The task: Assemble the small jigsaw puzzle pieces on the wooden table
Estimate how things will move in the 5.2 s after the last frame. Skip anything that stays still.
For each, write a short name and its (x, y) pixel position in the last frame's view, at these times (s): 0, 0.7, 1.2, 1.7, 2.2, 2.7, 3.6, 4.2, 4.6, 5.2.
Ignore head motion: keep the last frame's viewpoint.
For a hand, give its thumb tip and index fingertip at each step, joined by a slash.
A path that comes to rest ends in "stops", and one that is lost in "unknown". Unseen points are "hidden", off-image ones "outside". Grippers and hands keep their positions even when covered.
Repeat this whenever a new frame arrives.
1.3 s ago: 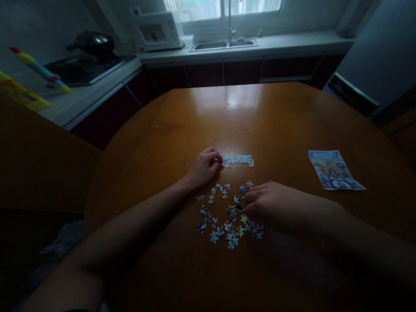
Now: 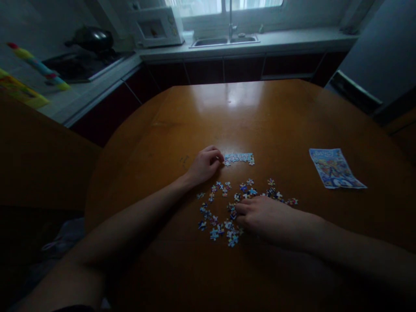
pale blue-white jigsaw piece: hidden hidden (237, 190) (237, 180) stops
light blue jigsaw piece: (231, 242) (231, 242) (231, 242) (231, 242) (232, 242) (233, 243) (250, 157) (237, 152) (236, 158) (233, 162)
right hand: (246, 226)/(245, 229) (245, 229)/(244, 231) (240, 193)/(235, 196) (240, 180)/(238, 179) (233, 241)/(235, 245) (233, 243)/(233, 245) (249, 158)/(248, 156) (237, 155)/(234, 150) (238, 159)/(235, 157) (234, 164)/(232, 163)

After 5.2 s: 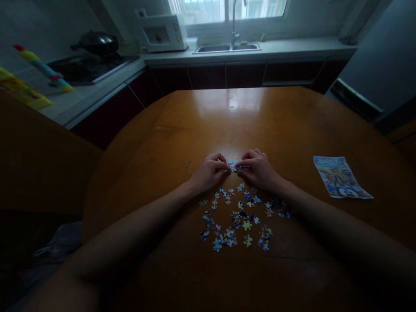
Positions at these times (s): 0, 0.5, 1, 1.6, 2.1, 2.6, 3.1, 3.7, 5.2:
right hand: (238, 171)/(235, 169) (238, 171)/(234, 169) (244, 167)/(238, 170) (243, 168)/(238, 172) (245, 167)/(239, 171) (246, 165)/(242, 168) (248, 165)/(241, 168) (251, 160)/(245, 164) (219, 254)/(217, 255)

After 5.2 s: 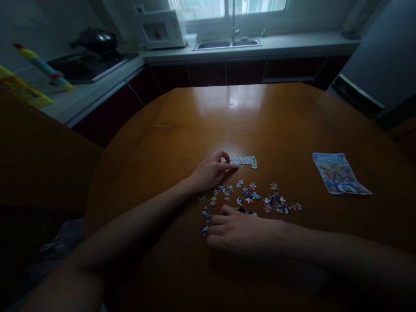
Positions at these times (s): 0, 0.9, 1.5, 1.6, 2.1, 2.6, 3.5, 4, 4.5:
blue jigsaw piece: hidden (251, 154) (243, 164) (243, 164) (242, 165) (241, 165) (242, 166) (242, 166) hidden
left hand: (225, 169)/(239, 169) (224, 169)/(239, 169) (225, 169)/(239, 168) (226, 169)/(239, 169) (226, 169)/(239, 169) (226, 169)/(238, 168) (233, 175)/(242, 168) (231, 170)/(240, 163) (229, 167)/(235, 160)
right hand: (218, 248)/(216, 249) (249, 158)/(248, 154) (245, 166)/(243, 166) (245, 165)/(243, 164) (246, 164)/(244, 167) (245, 167)/(241, 171) (255, 159)/(246, 161) (257, 158)/(248, 160) (241, 182)/(239, 184)

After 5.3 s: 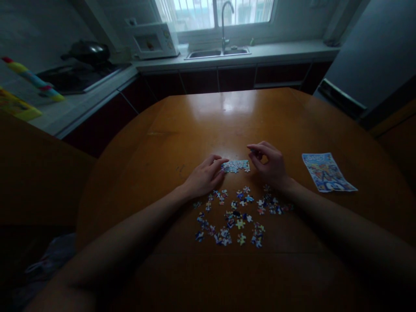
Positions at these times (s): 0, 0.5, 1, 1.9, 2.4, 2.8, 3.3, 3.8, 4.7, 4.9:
pale blue-white jigsaw piece: (250, 151) (247, 153) (247, 154) (241, 167) (241, 167) (240, 167) (243, 161) (248, 156) (243, 160) (241, 164)
left hand: (224, 172)/(229, 161) (224, 171)/(229, 161) (224, 172)/(229, 161) (227, 177)/(233, 172) stops
right hand: (250, 154)/(246, 149) (248, 155)/(244, 154) (248, 157)/(245, 152) (240, 170)/(240, 168) (240, 170)/(241, 169) (240, 171)/(240, 169) (243, 162)/(244, 162) (246, 157)/(247, 155) (242, 162)/(240, 160) (242, 166)/(239, 165)

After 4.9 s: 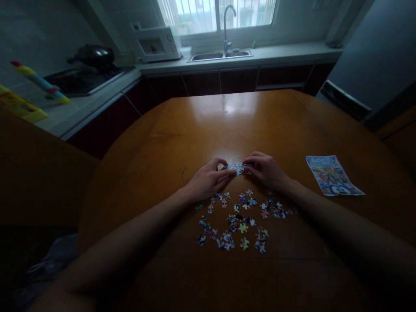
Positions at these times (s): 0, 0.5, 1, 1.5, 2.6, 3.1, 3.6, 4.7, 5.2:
right hand: (245, 168)/(242, 167) (243, 172)/(242, 172) (243, 172)/(242, 173) (250, 167)/(245, 170) (253, 167)/(244, 172) (252, 169)/(242, 173) (254, 168)/(245, 174) (241, 169)/(240, 156) (243, 165)/(241, 156)

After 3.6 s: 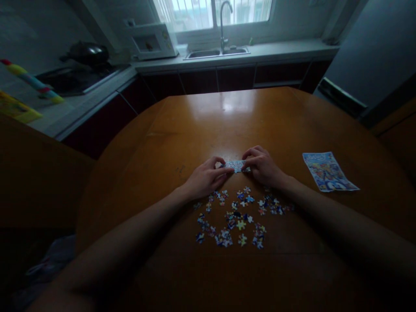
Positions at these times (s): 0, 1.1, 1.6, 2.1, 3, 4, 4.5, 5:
left hand: (227, 177)/(234, 172) (228, 177)/(234, 172) (227, 177)/(234, 171) (221, 172)/(224, 160) (220, 168)/(221, 165) (221, 167)/(222, 168) (218, 171)/(229, 171) (219, 169)/(227, 168)
right hand: (251, 166)/(242, 172) (239, 168)/(238, 154) (240, 164)/(239, 154) (242, 171)/(238, 158) (242, 166)/(240, 158) (243, 163)/(241, 159) (248, 163)/(242, 166) (251, 158)/(245, 158)

